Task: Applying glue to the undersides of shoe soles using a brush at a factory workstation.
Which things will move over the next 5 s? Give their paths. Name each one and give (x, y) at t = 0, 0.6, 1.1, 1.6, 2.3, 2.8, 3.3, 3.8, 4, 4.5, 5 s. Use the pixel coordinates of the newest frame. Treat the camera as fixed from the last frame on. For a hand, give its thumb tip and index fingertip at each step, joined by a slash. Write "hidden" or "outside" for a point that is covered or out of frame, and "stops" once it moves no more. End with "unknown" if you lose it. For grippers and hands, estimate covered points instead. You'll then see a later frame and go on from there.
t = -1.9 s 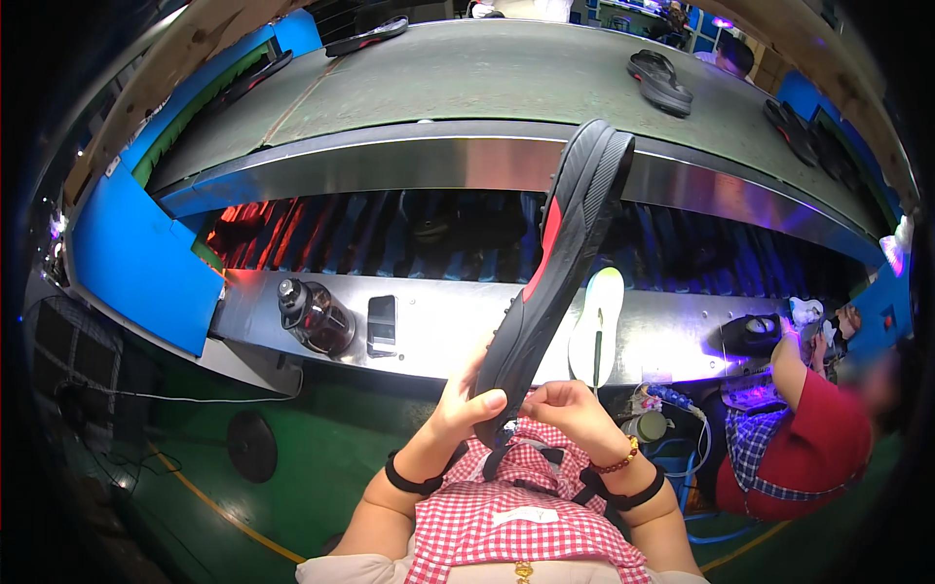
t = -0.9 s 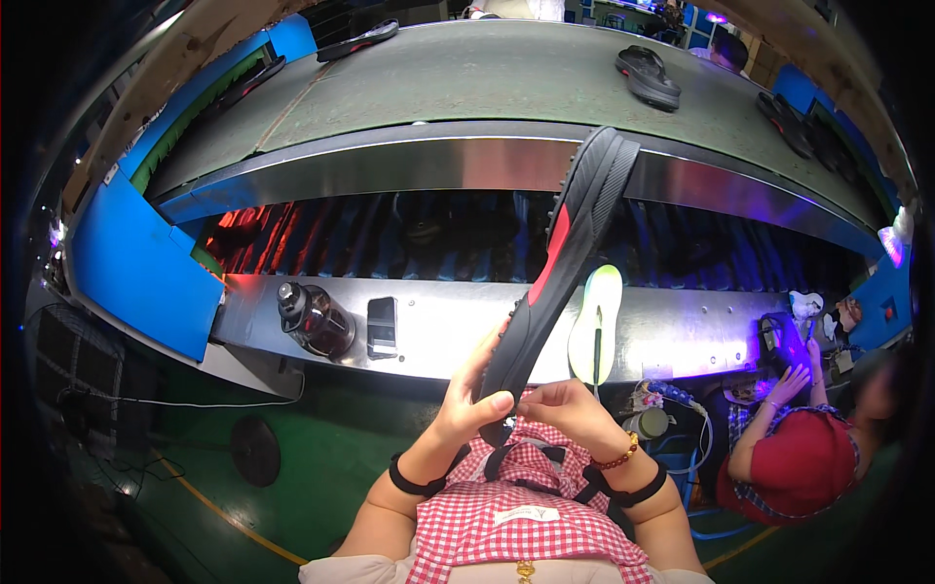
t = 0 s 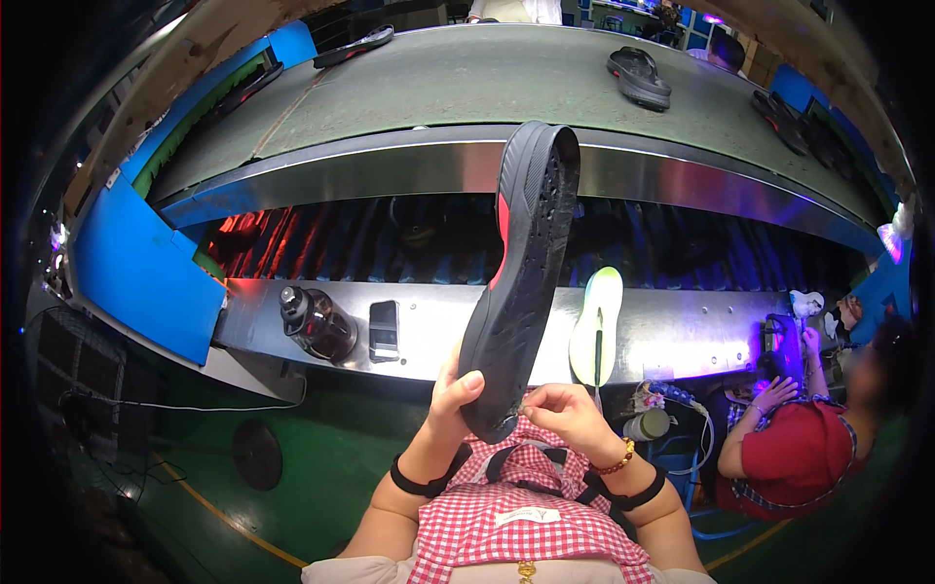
black shoe sole with red accent: (523, 285) (493, 288) (487, 296) (462, 297) hidden hidden hidden hidden hidden hidden hidden
black shoe sole with red accent: (640, 79) (640, 79) (640, 79) (640, 79) (640, 79) (640, 79) (640, 79) (626, 72) (642, 89) (617, 143) (535, 342)
left hand: (477, 382)/(498, 327) (407, 337)/(488, 310) (412, 326)/(484, 301) (362, 349)/(434, 323) (444, 275)/(457, 259) (494, 383)/(495, 359) (594, 157)/(584, 108) (616, 113)/(599, 88) (632, 111)/(619, 103) (564, 203)/(579, 190) (566, 373)/(570, 350)
right hand: (524, 414)/(521, 413) (578, 413)/(572, 414) (550, 432)/(550, 444) (544, 429)/(543, 443) (563, 422)/(562, 402) (629, 422)/(634, 417) (626, 447)/(627, 444) (563, 426)/(561, 421) (569, 415)/(567, 429) (582, 423)/(585, 428) (570, 425)/(567, 428)

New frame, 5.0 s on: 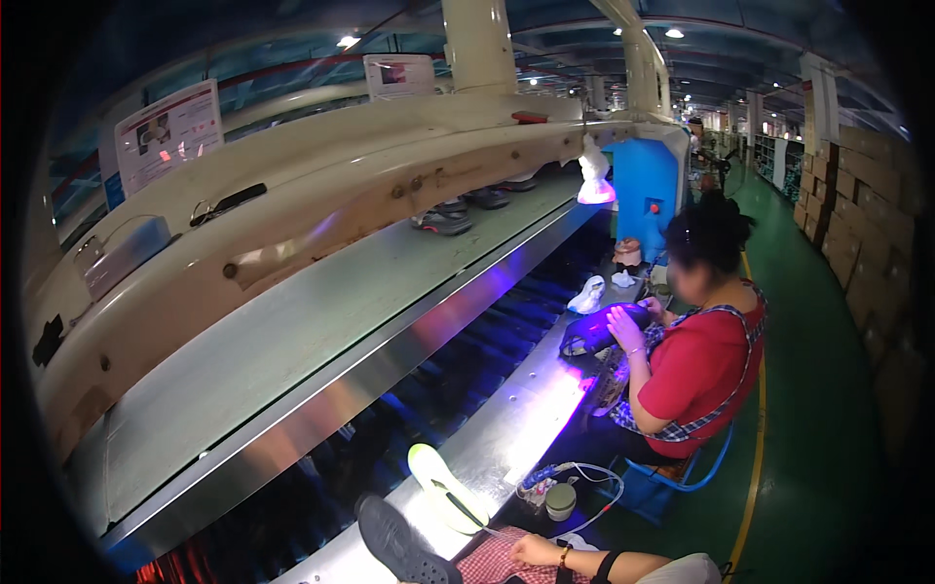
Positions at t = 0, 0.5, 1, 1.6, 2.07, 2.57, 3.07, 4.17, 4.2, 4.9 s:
black shoe sole with red accent: (400, 546) (382, 551) (373, 557) (373, 557) (373, 557) (373, 557) (383, 562) (393, 557) (391, 555) (394, 574)
black glue brush with feed tube: (459, 505) (459, 505) (459, 505) (459, 505) (459, 505) (459, 505) (471, 506) (465, 500) (463, 508) (416, 532)
left hand: (444, 545)/(434, 527) (437, 573)/(423, 560) (440, 580)/(435, 575) (446, 582)/(443, 580) (430, 581)/(425, 581) outside outside (380, 583)/(406, 562) (377, 583)/(407, 559) outside/(394, 543)
right hand: (509, 557)/(512, 560) (465, 556)/(462, 571) (472, 537)/(441, 575) (471, 547)/(441, 580) (472, 543)/(445, 581) (483, 543)/(480, 560) (513, 514)/(502, 522) (468, 507)/(456, 495) (469, 515)/(456, 503) (412, 538)/(402, 534)

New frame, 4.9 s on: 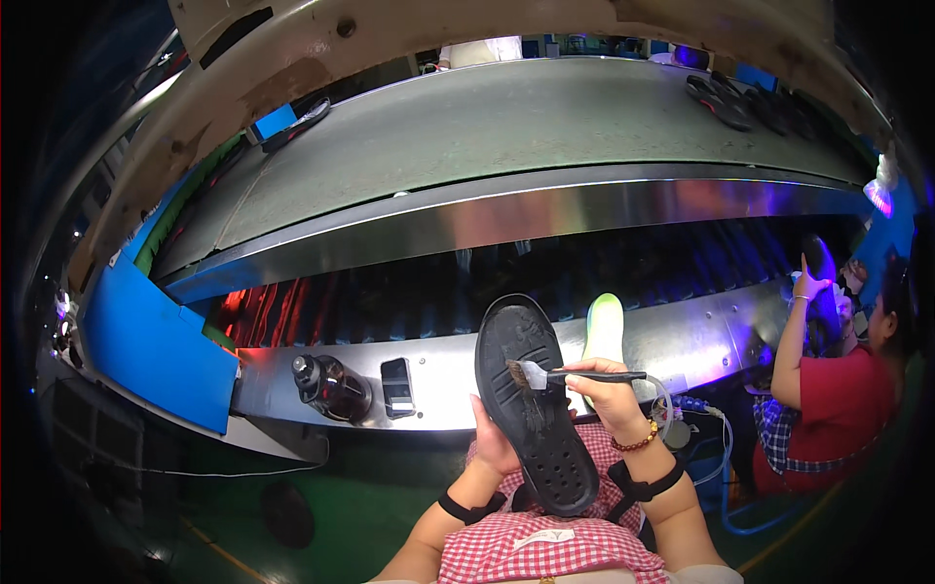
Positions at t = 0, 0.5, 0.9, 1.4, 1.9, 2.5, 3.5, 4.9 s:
black shoe sole with red accent: (532, 406) (535, 403) (516, 379) (533, 399) (525, 387) (480, 369) (417, 365) (565, 323)
black glue brush with feed tube: (577, 377) (566, 344) (534, 405) (571, 362) (563, 424) (573, 446) (611, 426) (585, 454)
left hand: (466, 392)/(544, 374) (477, 389)/(544, 371) (466, 380)/(513, 360) (460, 383)/(534, 359) (449, 379)/(511, 352) (408, 383)/(491, 337) (354, 385)/(428, 322) (483, 392)/(531, 366)
right hand: (570, 380)/(563, 370) (553, 344)/(549, 331) (527, 407)/(524, 391) (550, 366)/(545, 349) (531, 425)/(524, 409) (538, 454)/(528, 438) (580, 449)/(574, 429) (583, 477)/(566, 465)

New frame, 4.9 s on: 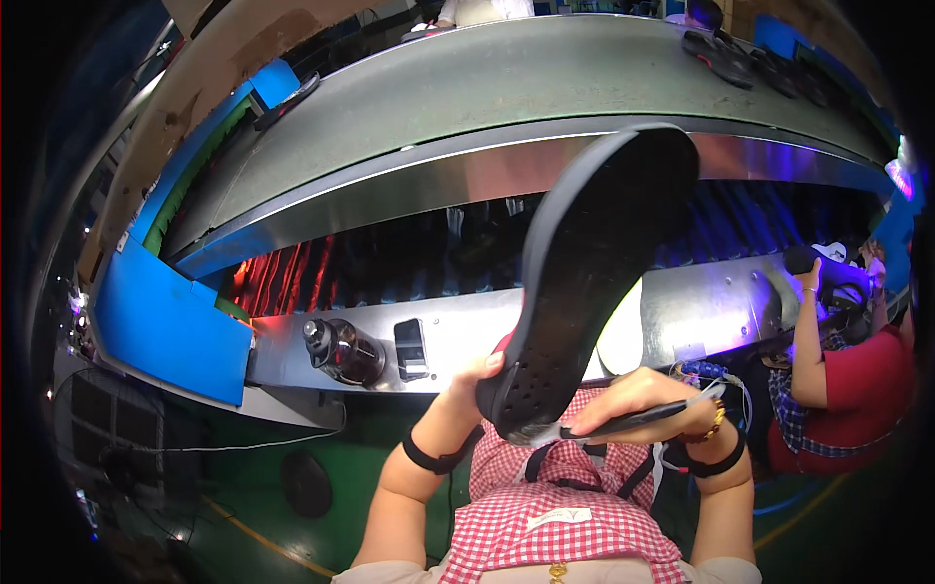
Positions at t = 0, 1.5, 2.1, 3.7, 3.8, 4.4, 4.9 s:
black shoe sole with red accent: (581, 277) (555, 360) (493, 349) (505, 356) (505, 356) (499, 352) (496, 354)
black glue brush with feed tube: (602, 425) (629, 405) (617, 396) (574, 395) (574, 395) (581, 389) (577, 398)
left hand: (495, 352)/(546, 324) (447, 369)/(479, 363) (453, 329)/(502, 311) (419, 352)/(484, 306) (419, 352)/(486, 306) (417, 357)/(477, 305) (414, 359)/(468, 309)
right hand: (598, 445)/(581, 432) (628, 421)/(617, 410) (612, 412)/(608, 391) (558, 402)/(549, 383) (559, 402)/(550, 383) (565, 393)/(558, 377) (559, 403)/(552, 383)

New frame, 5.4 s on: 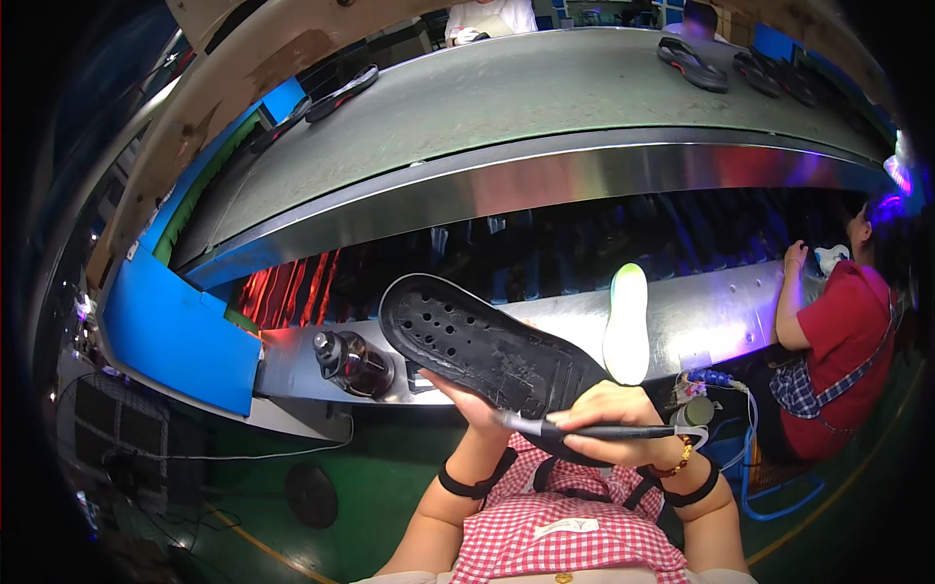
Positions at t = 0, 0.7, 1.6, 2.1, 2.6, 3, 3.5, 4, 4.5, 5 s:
black shoe sole with red accent: (497, 362) (484, 362) (485, 364) (475, 357) (474, 352) (486, 345) (538, 279) (550, 267) (602, 297) (613, 364)
black glue brush with feed tube: (587, 431) (592, 449) (604, 400) (622, 416) (633, 435) (640, 410) (607, 412) (607, 433) (616, 419) (628, 449)
left hand: (414, 366)/(479, 311) (394, 370)/(465, 306) (400, 369)/(468, 304) (377, 376)/(463, 299) (373, 367)/(453, 284) (390, 355)/(466, 277) (463, 366)/(558, 318) (468, 349)/(554, 315) (510, 344)/(565, 328) (559, 359)/(579, 365)
right hand: (570, 442)/(560, 424) (582, 462)/(569, 449) (586, 417)/(578, 397) (617, 435)/(604, 414) (625, 456)/(615, 441) (635, 430)/(628, 411) (601, 419)/(592, 400) (594, 451)/(582, 433) (609, 437)/(595, 421) (627, 459)/(604, 449)

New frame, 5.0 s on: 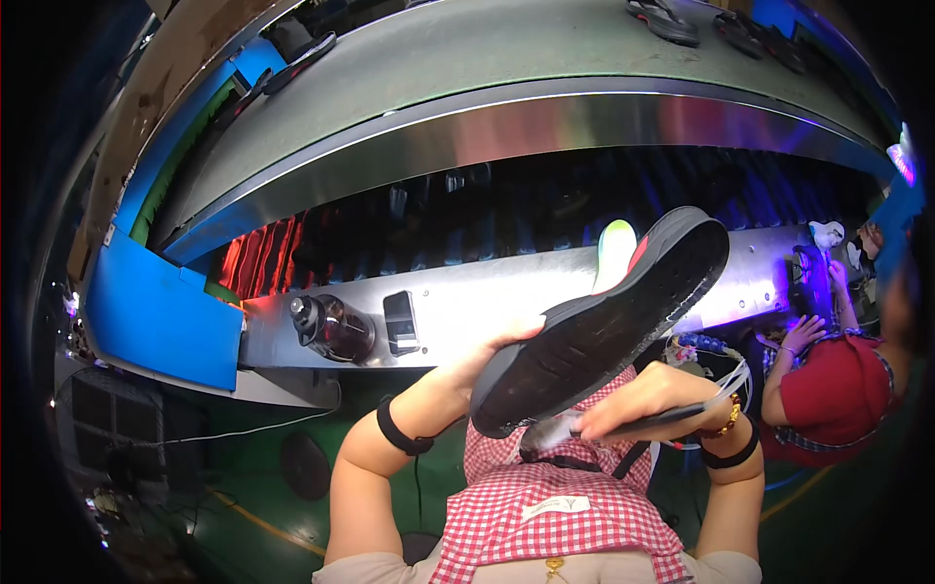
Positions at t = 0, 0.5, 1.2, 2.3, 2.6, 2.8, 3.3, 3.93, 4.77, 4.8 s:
black shoe sole with red accent: (599, 330) (591, 359) (565, 357) (567, 360) (558, 358) (553, 348) (571, 317) (559, 320) (529, 324) (528, 321)
black glue brush with feed tube: (614, 426) (633, 421) (657, 381) (634, 391) (661, 382) (673, 328) (616, 339) (579, 332) (682, 339) (682, 340)
left hand: (539, 324)/(562, 329) (546, 348)/(567, 362) (509, 347)/(537, 357) (515, 354)/(542, 364) (507, 354)/(534, 363) (485, 345)/(515, 348) (507, 333)/(547, 333) (518, 333)/(556, 332) (457, 352)/(507, 343) (457, 353)/(507, 343)
right hand: (612, 437)/(588, 426) (632, 429)/(612, 425) (660, 388)/(633, 383) (627, 408)/(604, 402) (647, 390)/(629, 381) (673, 351)/(661, 327) (606, 346)/(602, 337) (567, 346)/(579, 318) (718, 341)/(697, 336) (718, 342)/(697, 337)

